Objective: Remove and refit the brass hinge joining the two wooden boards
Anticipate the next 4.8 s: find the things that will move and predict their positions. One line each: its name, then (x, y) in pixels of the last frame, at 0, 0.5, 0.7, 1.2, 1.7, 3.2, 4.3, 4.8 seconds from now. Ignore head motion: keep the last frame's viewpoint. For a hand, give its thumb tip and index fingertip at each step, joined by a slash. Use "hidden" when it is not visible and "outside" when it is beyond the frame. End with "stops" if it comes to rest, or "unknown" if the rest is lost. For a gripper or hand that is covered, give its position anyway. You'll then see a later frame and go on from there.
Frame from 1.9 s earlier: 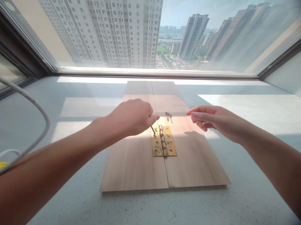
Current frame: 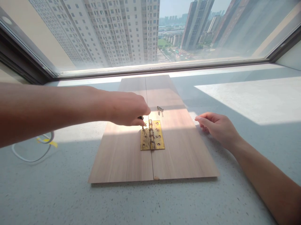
black-handled screwdriver: (141, 119) (142, 118) (141, 125) (142, 126) (141, 124) (142, 127) (142, 124) (143, 127)
left hand: (143, 125)/(133, 120) (149, 125)/(133, 120) (150, 116)/(128, 119) (144, 123)/(131, 122) (148, 122)/(132, 119) (145, 123)/(130, 124) (151, 117)/(133, 119) (148, 122)/(131, 123)

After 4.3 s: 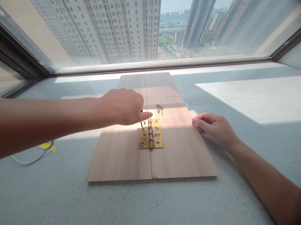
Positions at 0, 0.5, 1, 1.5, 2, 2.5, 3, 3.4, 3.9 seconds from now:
black-handled screwdriver: (141, 122) (142, 125) (139, 115) (141, 123) (136, 113) (142, 123) (141, 122) (139, 118) hidden
left hand: (150, 115)/(131, 116) (147, 120)/(130, 121) (148, 124)/(127, 120) (145, 118)/(130, 115) (147, 118)/(125, 117) (145, 121)/(129, 119) (139, 121)/(131, 123) (142, 123)/(134, 119) unknown

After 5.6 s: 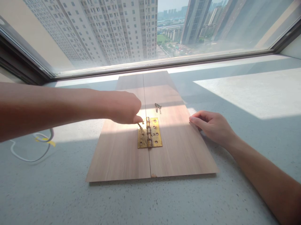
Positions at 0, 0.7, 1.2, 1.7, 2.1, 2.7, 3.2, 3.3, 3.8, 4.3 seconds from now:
black-handled screwdriver: (139, 124) (134, 116) (134, 119) (138, 121) (140, 126) (139, 112) (140, 122) (140, 123) (136, 119) (137, 121)
left hand: (142, 121)/(123, 121) (143, 121)/(124, 122) (141, 114)/(124, 119) (142, 117)/(129, 118) (143, 122)/(127, 122) (145, 123)/(132, 119) (145, 117)/(130, 118) (144, 117)/(129, 117) (139, 122)/(123, 117) (145, 115)/(124, 120)

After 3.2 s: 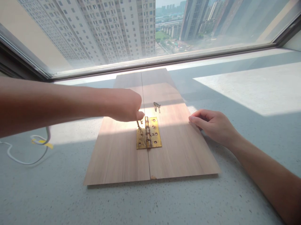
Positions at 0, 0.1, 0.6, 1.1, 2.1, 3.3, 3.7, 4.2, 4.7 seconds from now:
black-handled screwdriver: (137, 122) (138, 123) (134, 119) (135, 122) (137, 124) (137, 125) (134, 126) (110, 137) (105, 138)
small metal screw: hidden hidden hidden hidden hidden hidden (159, 106) (139, 124) (138, 133)
left hand: (143, 117)/(127, 119) (142, 117)/(126, 118) (137, 123)/(120, 118) (143, 115)/(121, 121) (145, 121)/(124, 121) (140, 120)/(121, 122) (137, 120)/(119, 123) (123, 137)/(99, 146) (118, 139)/(94, 148)
right hand: (190, 118)/(192, 123) (190, 118)/(192, 123) (189, 117)/(191, 123) (190, 118)/(191, 123) (190, 118)/(191, 123) (183, 115)/(184, 118) (161, 110)/(164, 112) (142, 125)/(141, 125) (141, 132)/(140, 134)

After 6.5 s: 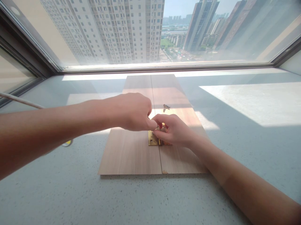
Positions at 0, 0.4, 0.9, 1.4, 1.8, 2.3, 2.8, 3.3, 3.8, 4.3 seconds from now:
black-handled screwdriver: (149, 126) (152, 129) (155, 129) (157, 133) (155, 128) (153, 123) (151, 118) (154, 117) (153, 122) (149, 121)
left hand: (150, 124)/(139, 124) (158, 121)/(140, 123) (162, 122)/(146, 122) (159, 124)/(146, 125) (155, 126)/(145, 128) (150, 126)/(144, 129) (157, 122)/(143, 124) (157, 121)/(149, 123) (154, 124)/(151, 126) (155, 125)/(149, 124)
right hand: (158, 131)/(154, 129) (159, 131)/(155, 128) (198, 122)/(197, 122) (199, 123)/(198, 125) (187, 128)/(186, 130) (155, 130)/(159, 136) (155, 130)/(157, 136) (151, 131)/(155, 134) (191, 119)/(193, 124) (205, 117)/(205, 122)

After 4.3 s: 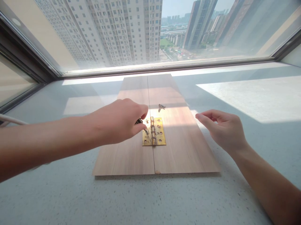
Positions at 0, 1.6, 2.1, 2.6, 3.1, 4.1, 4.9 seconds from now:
black-handled screwdriver: (140, 122) (144, 129) (141, 127) (140, 124) (143, 128) (141, 123) (145, 129)
left hand: (146, 125)/(140, 124) (148, 126)/(137, 131) (146, 123)/(135, 131) (143, 119)/(123, 128) (145, 126)/(122, 128) (154, 126)/(142, 123) (137, 128)/(130, 130)
right hand: (197, 115)/(198, 120) (190, 121)/(192, 128) (190, 122)/(192, 129) (191, 124)/(192, 131) (192, 124)/(193, 131) (189, 125)/(191, 133) (187, 127)/(189, 134)

